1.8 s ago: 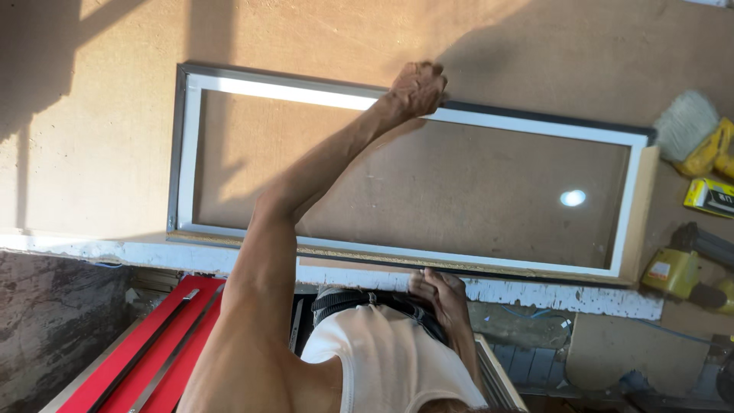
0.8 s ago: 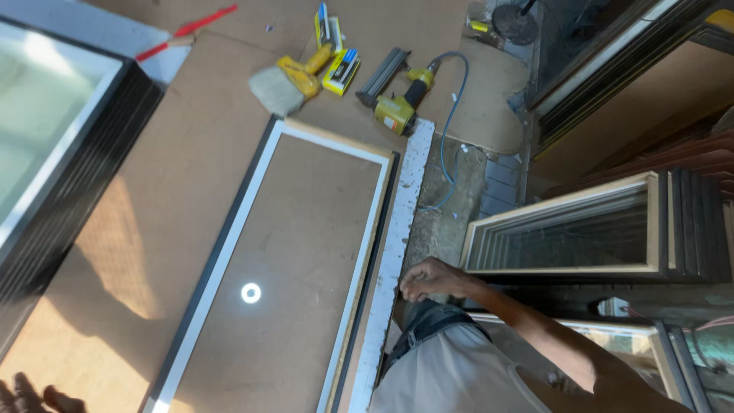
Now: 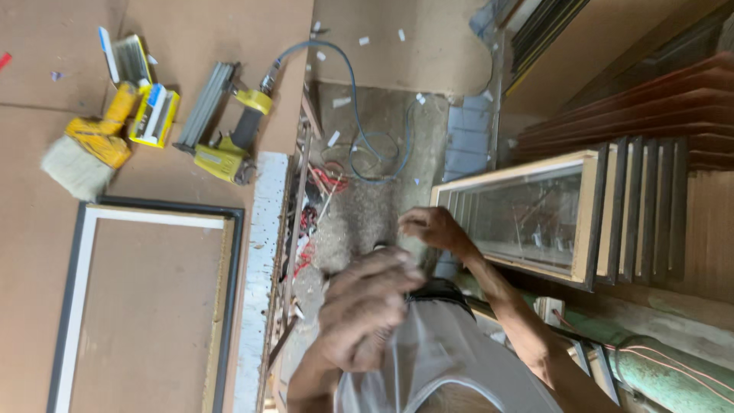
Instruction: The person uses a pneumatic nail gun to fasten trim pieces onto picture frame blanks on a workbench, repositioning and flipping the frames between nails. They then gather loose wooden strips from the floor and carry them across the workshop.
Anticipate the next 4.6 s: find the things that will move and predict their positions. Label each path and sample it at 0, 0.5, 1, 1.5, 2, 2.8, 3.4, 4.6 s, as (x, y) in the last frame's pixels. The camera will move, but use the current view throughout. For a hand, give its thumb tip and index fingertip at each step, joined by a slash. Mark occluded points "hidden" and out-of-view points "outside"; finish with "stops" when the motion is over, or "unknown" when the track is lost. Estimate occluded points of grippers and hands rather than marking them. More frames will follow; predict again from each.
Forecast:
left hand: (404, 318)/(408, 304) (503, 207)/(532, 194) (464, 233)/(476, 247) (434, 304)/(439, 299) (507, 65)/(499, 55) outside outside outside
right hand: (405, 230)/(403, 223) (445, 210)/(447, 204) (434, 281)/(440, 282) (398, 310)/(404, 311) (502, 150)/(505, 149) outside outside outside

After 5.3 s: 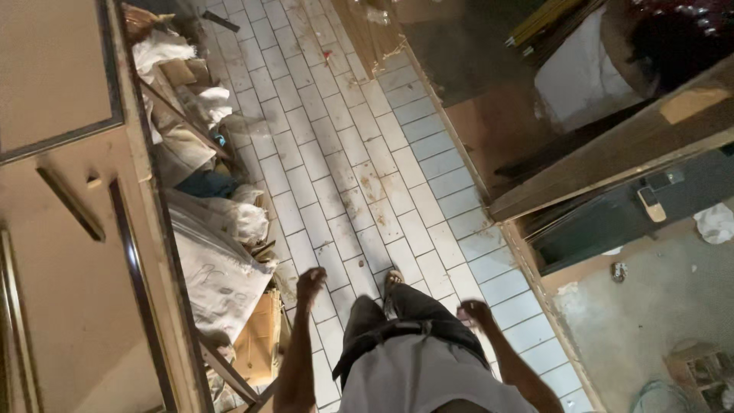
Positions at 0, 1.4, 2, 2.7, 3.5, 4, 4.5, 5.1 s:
bundle of thin wooden strips: (365, 29) (365, 29) (365, 29) (354, 37) (346, 1) outside outside (386, 17)
left hand: (327, 268)/(327, 263) (373, 51)/(370, 55) (371, 62)/(365, 65) (362, 67)/(361, 79) (363, 17)/(356, 26) (378, 17)/(380, 25) (381, 57)/(389, 57) (377, 60)/(379, 73)
right hand: (454, 298)/(452, 301) (376, 35)/(385, 36) (379, 39)/(381, 40) (360, 51)/(366, 59) (344, 10)/(347, 13) outside/(360, 10) (372, 1)/(369, 9) (383, 22)/(369, 21)

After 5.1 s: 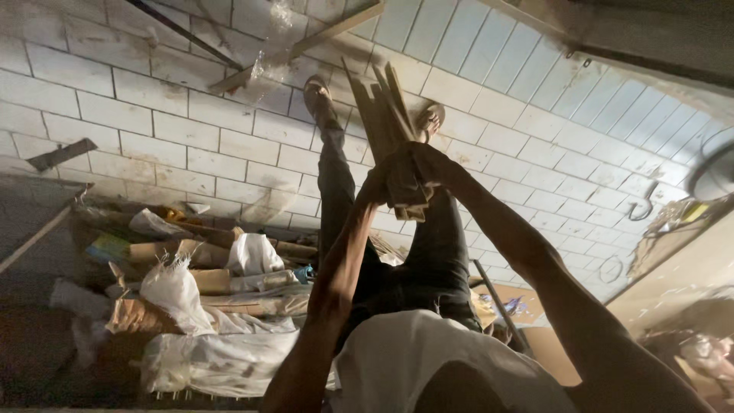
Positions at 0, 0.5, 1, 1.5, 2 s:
bundle of thin wooden strips: (392, 138) (403, 157) (403, 152) (409, 180) (418, 191)
left hand: (405, 157)/(418, 163) (411, 179)/(413, 180) (411, 174)/(411, 171) (396, 181)/(394, 195) (411, 201)/(399, 199)
right hand: (386, 137)/(364, 154) (404, 164)/(383, 174) (404, 145)/(383, 151) (413, 183)/(392, 185) (419, 190)/(402, 184)

